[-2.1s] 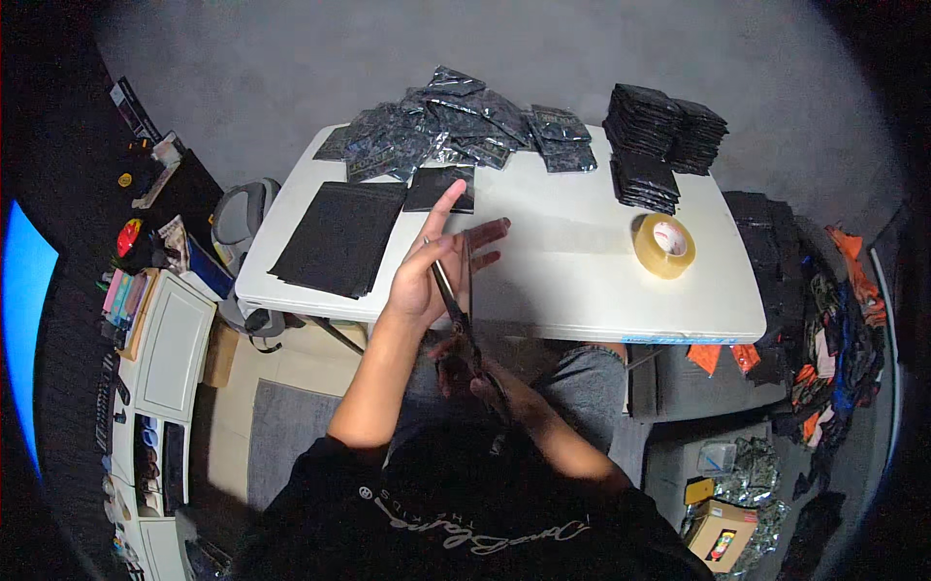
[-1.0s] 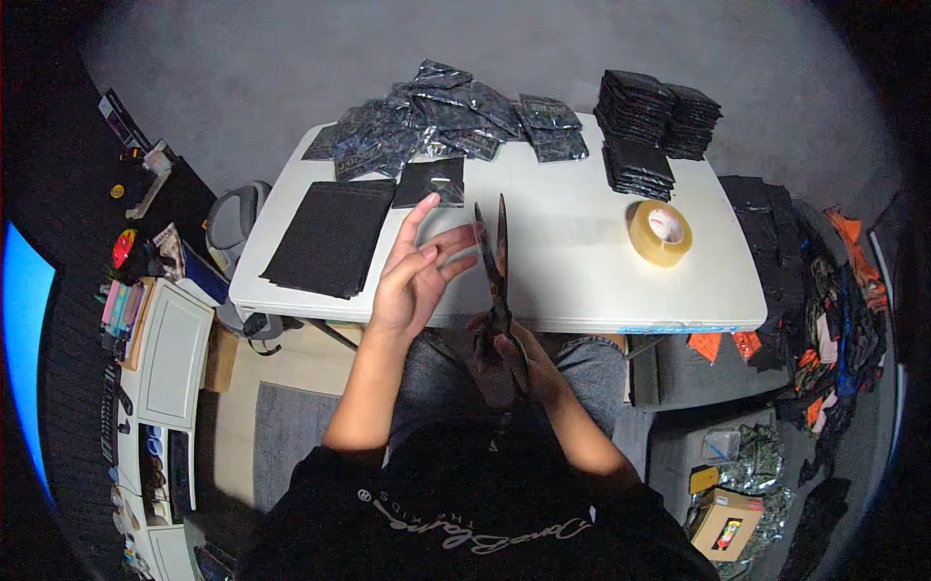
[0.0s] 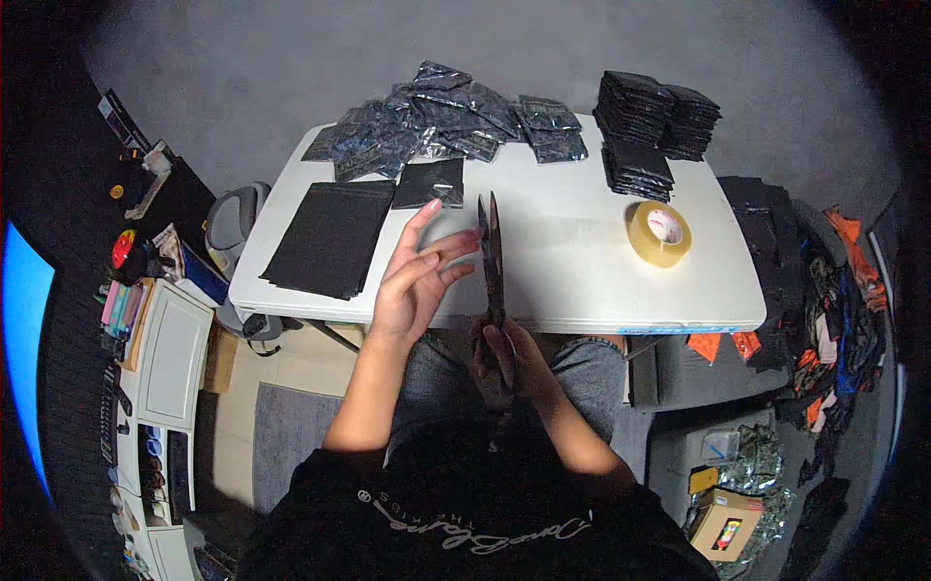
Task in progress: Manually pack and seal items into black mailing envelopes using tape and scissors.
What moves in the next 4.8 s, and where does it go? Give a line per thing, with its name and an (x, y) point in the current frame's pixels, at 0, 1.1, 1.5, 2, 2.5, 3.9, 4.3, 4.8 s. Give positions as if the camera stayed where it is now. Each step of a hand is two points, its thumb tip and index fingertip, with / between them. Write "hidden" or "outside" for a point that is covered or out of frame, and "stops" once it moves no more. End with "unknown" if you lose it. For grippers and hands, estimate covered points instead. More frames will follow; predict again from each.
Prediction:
black scissors: (496, 301) (496, 300) (498, 305) (494, 334) (520, 313) (521, 296) (525, 290) (527, 282)
piece of clear tape: hidden (467, 231) (477, 195) (464, 188) (471, 190) stops
piece of clear tape: (438, 196) (435, 191) (433, 185) (422, 180) (423, 184) (429, 181) (431, 180) (423, 181)
left hand: (430, 255)/(439, 203) (412, 256)/(424, 196) (418, 242)/(437, 192) (410, 232)/(423, 180) (413, 244)/(425, 184) (419, 242)/(429, 182) (420, 243)/(435, 181) (430, 243)/(423, 183)
right hand: (482, 327)/(471, 333) (480, 328)/(476, 338) (484, 331)/(477, 342) (489, 377)/(479, 365) (510, 343)/(502, 345) (505, 313)/(496, 326) (509, 310)/(503, 327) (512, 303)/(503, 312)

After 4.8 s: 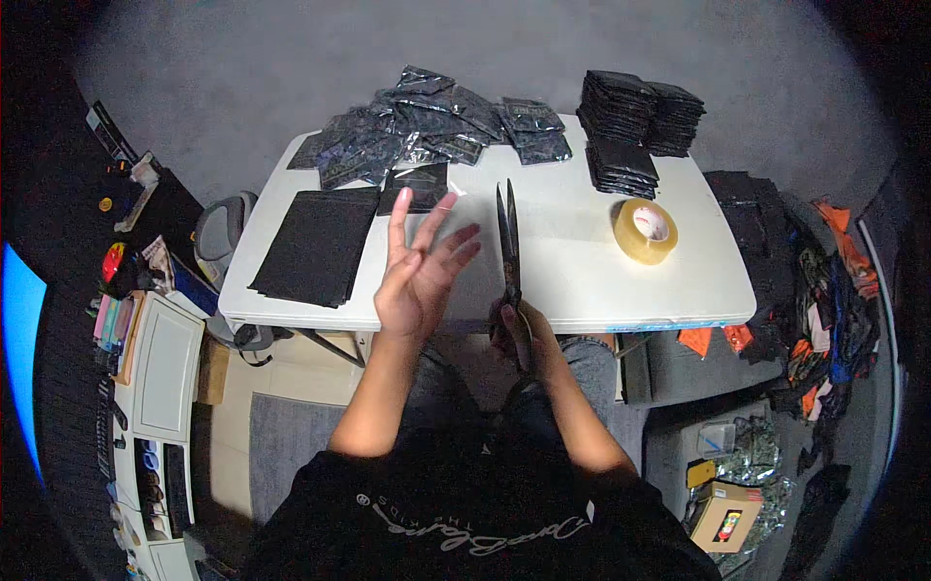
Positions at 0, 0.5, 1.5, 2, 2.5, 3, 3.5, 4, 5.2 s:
black scissors: (514, 285) (513, 285) (514, 242) (514, 247) (521, 250) stops
piece of clear tape: (479, 227) (481, 222) (433, 259) (517, 257) (583, 299) (603, 328) (616, 331) (618, 328) (623, 322)
piece of clear tape: (454, 193) (458, 196) (410, 221) (488, 213) (553, 251) (577, 250) (583, 266) (582, 264) (602, 296)
piece of clear tape: (406, 187) (420, 184) (369, 212) (444, 200) (524, 234) (557, 238) (574, 247) (569, 244) (581, 264)
left hand: (414, 250)/(406, 189) (465, 229)/(420, 189) (409, 260)/(370, 216) (473, 272)/(440, 204) (552, 310)/(518, 239) (583, 308)/(553, 237) (578, 306)/(568, 246) (579, 305)/(564, 244) (572, 329)/(568, 261)
right hand: (499, 306)/(491, 316) (499, 308)/(492, 320) (525, 267)/(542, 262) (536, 278)/(551, 261) (578, 305)/(583, 293) (603, 333)/(602, 333) (618, 333)/(615, 333) (619, 328)/(615, 331) (589, 335)/(597, 326)

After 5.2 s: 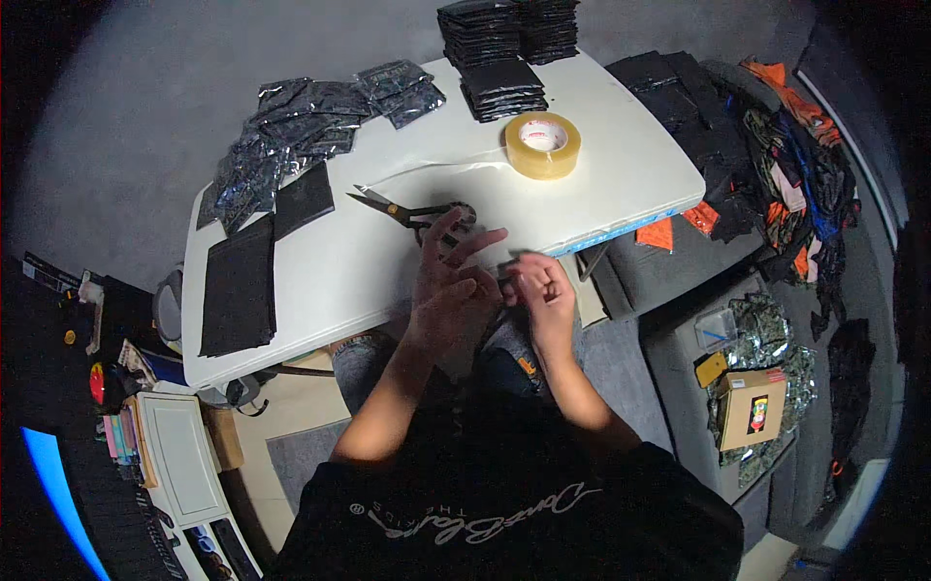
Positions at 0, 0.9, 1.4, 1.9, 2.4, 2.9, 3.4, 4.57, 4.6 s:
piece of clear tape: (503, 234) (524, 272) (527, 266) (525, 263) (524, 258) hidden hidden hidden hidden
piece of clear tape: (461, 211) (410, 185) (414, 187) (419, 188) (416, 189) (505, 229) (544, 250) (625, 230) (625, 229)
left hand: (473, 284)/(452, 213) (434, 236)/(409, 186) (438, 242)/(413, 187) (441, 243)/(416, 188) (441, 242)/(418, 190) (491, 303)/(495, 234) (524, 308)/(531, 251) (503, 203)/(516, 203) (504, 204)/(517, 203)
right hand: (514, 277)/(519, 265) (526, 274)/(524, 276) (528, 268)/(526, 270) (520, 266)/(525, 270) (509, 275)/(529, 287) (518, 278)/(520, 270) (552, 255)/(549, 253) (627, 231)/(625, 228) (627, 231)/(625, 228)

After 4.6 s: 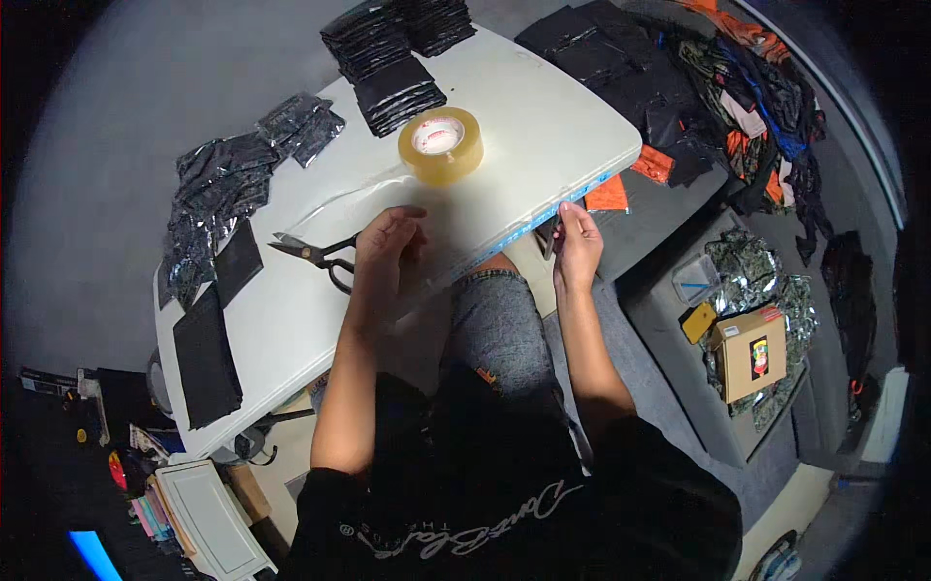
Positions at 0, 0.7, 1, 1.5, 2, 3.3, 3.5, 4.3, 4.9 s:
piece of clear tape: (561, 205) (565, 199) (569, 188) hidden hidden hidden hidden hidden hidden
left hand: (409, 221)/(424, 215) (412, 224)/(423, 216) (415, 226)/(423, 215) (398, 255)/(394, 267) (355, 275)/(341, 244) (306, 255)/(292, 247) (302, 262)/(296, 258) (293, 304)/(285, 305) (246, 290)/(244, 286)
right hand: (564, 206)/(561, 203) (567, 201)/(567, 213) (580, 200)/(572, 214) (618, 196)/(609, 207) (298, 227)/(286, 210) (307, 245)/(297, 238) (313, 235)/(293, 215) (438, 177)/(434, 153) (448, 179)/(436, 153)

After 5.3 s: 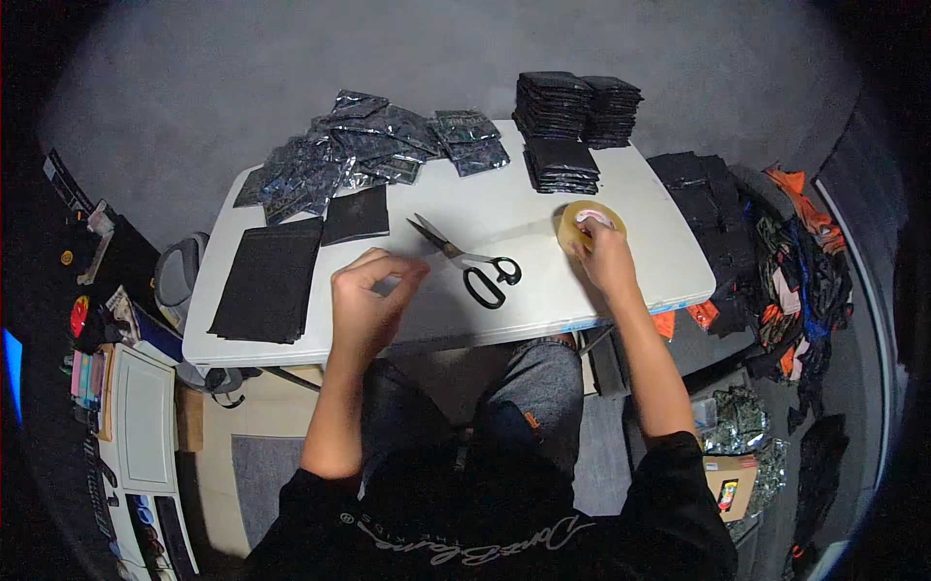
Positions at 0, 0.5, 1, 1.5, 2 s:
left hand: (412, 272)/(414, 266) (384, 258)/(391, 265) (369, 245)/(401, 261) (426, 253)/(416, 239) (386, 246)/(385, 240)
right hand: (579, 242)/(584, 225) (566, 237)/(574, 214) (436, 264)/(432, 251) (452, 244)/(463, 238) (504, 240)/(511, 231)

